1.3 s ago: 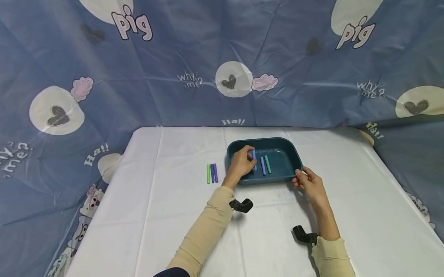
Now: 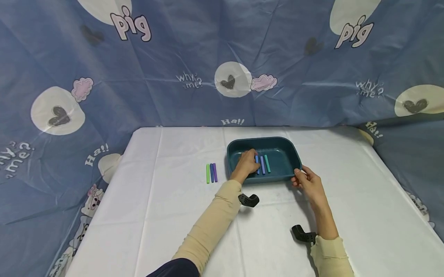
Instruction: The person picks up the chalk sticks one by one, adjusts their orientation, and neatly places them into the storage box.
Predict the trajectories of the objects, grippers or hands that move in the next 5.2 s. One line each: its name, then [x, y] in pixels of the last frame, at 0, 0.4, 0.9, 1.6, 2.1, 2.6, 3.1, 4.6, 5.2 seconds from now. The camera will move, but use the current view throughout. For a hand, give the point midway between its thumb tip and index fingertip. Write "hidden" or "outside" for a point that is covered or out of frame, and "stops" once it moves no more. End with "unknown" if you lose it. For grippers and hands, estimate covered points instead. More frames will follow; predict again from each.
left hand: [253, 159] [253, 159] [253, 158] [255, 152] [251, 149] [244, 149] unknown

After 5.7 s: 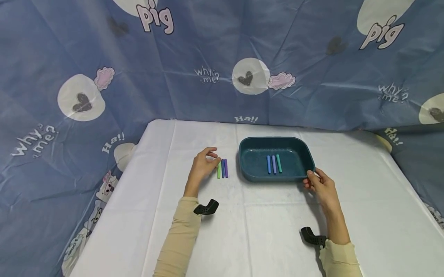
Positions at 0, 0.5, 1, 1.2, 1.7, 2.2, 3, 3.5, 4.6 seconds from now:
lime green chalk stick: [219, 169] [219, 169] [219, 169] [219, 169] [219, 165] [221, 156] [236, 153] [243, 153] [260, 154]
left hand: [214, 154] [215, 162] [216, 163] [215, 162] [214, 158] [215, 150] [230, 146] [238, 146] [255, 148]

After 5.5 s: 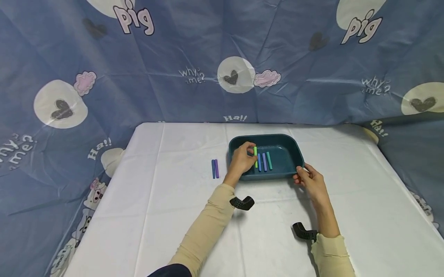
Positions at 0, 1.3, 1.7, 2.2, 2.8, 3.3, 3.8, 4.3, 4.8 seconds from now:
left hand: [252, 151] [251, 157] [250, 154] [251, 147] [234, 143] [222, 145] [214, 148] [210, 151] [207, 160]

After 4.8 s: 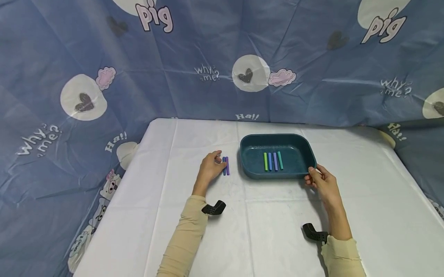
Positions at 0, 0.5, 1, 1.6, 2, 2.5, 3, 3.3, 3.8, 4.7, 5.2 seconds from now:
dark blue chalk stick: [224, 166] [224, 165] [223, 161] [223, 152] [224, 151] [227, 149] [237, 148] [245, 149] [254, 150] [263, 152] [265, 155]
left hand: [219, 157] [221, 161] [220, 155] [220, 148] [220, 145] [223, 143] [233, 142] [240, 142] [249, 143] [260, 145] [263, 148]

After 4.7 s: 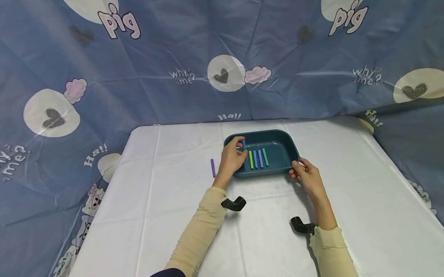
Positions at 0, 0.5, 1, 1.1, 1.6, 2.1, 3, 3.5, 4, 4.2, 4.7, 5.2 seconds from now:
dark blue chalk stick: [244, 151] [247, 154] [248, 157] [248, 157] hidden hidden [246, 160] stops
left hand: [241, 144] [245, 147] [243, 151] [243, 151] [242, 152] [240, 149] [220, 145] [202, 152] [198, 156] [199, 157] [207, 160] [203, 161]

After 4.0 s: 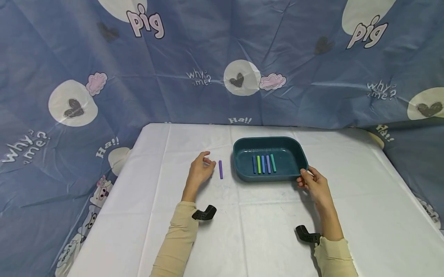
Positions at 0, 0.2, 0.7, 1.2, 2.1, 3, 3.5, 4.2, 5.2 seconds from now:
purple chalk stick: [221, 169] [221, 169] [221, 169] [216, 168] [217, 160] [237, 152] [247, 152] [252, 156] [252, 167]
left hand: [208, 157] [209, 158] [217, 161] [213, 162] [211, 152] [233, 144] [243, 143] [250, 148] [248, 158]

